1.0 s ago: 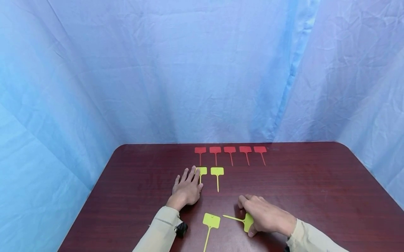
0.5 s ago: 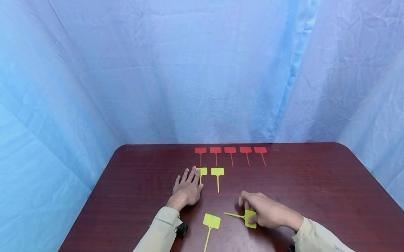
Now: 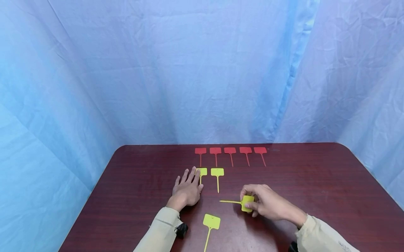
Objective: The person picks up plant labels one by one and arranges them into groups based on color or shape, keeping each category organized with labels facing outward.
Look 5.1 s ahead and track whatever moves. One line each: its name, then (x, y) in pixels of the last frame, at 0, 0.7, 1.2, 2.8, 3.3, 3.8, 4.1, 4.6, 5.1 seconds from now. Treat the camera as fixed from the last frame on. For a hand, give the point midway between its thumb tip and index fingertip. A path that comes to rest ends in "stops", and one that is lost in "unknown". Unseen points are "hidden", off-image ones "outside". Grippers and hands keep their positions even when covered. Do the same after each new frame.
yellow plant label: (245, 204) (244, 188) (243, 182) (234, 174) stops
right hand: (244, 204) (243, 185) (241, 176) (236, 167) (237, 166) (237, 166) (236, 167) (228, 183) (214, 214)

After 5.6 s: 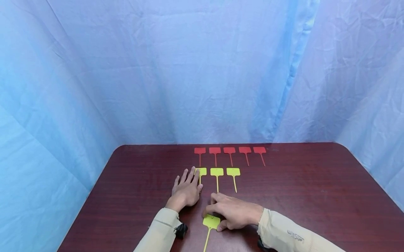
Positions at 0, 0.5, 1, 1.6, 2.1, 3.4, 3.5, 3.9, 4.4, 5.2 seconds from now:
yellow plant label: (211, 224) (214, 224) (214, 222) (214, 224) (214, 223) (221, 219) stops
right hand: (211, 224) (216, 224) (216, 223) (212, 228) (218, 222) (224, 221) (224, 221) (220, 221) (219, 222) (222, 220)

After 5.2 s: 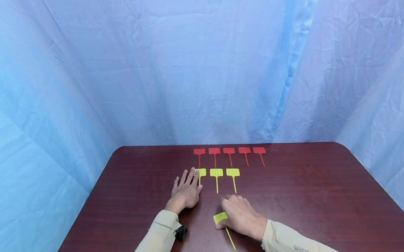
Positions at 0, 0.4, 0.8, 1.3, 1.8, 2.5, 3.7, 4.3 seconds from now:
yellow plant label: (222, 220) (222, 221) (223, 219) (223, 218) (224, 216) (227, 206) (249, 175) (250, 174)
right hand: (222, 221) (226, 217) (222, 221) (224, 219) (223, 215) (228, 200) (251, 170) (253, 169)

